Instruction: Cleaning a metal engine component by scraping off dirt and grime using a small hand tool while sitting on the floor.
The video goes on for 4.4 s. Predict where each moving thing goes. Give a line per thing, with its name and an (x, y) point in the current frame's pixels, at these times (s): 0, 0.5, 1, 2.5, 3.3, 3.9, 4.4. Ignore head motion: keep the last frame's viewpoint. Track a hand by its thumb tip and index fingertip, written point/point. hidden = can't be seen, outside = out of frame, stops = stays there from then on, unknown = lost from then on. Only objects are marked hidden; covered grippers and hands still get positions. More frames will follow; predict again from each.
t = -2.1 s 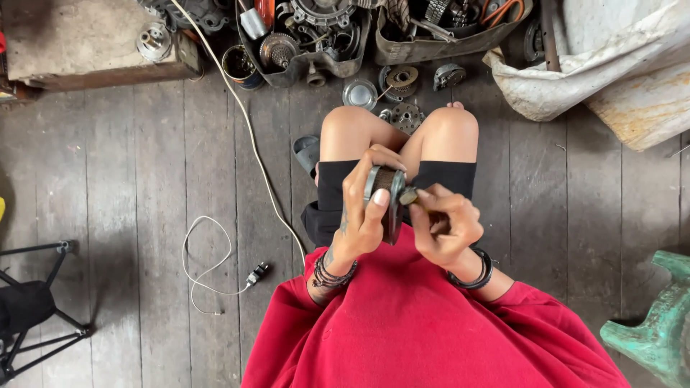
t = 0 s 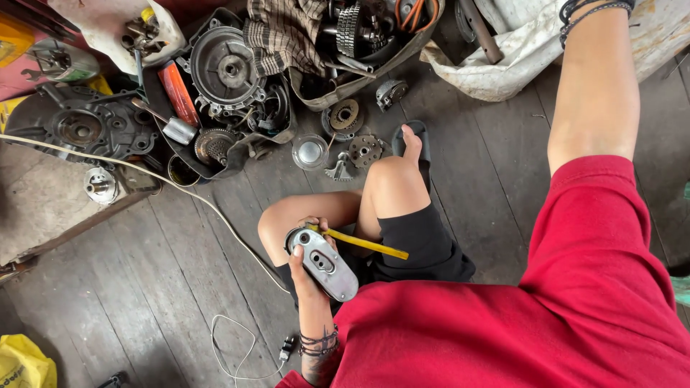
oval metal engine air filter: (323, 264) (323, 264) (327, 272) (318, 387) outside outside (325, 381)
small yellow-handled brush: (359, 241) (360, 242) (364, 249) (385, 386) outside outside (396, 377)
left hand: (296, 249)/(314, 225) (298, 246)/(316, 225) (301, 251)/(319, 230) (268, 387)/(309, 333) outside/(240, 386) outside (288, 376)/(299, 328)

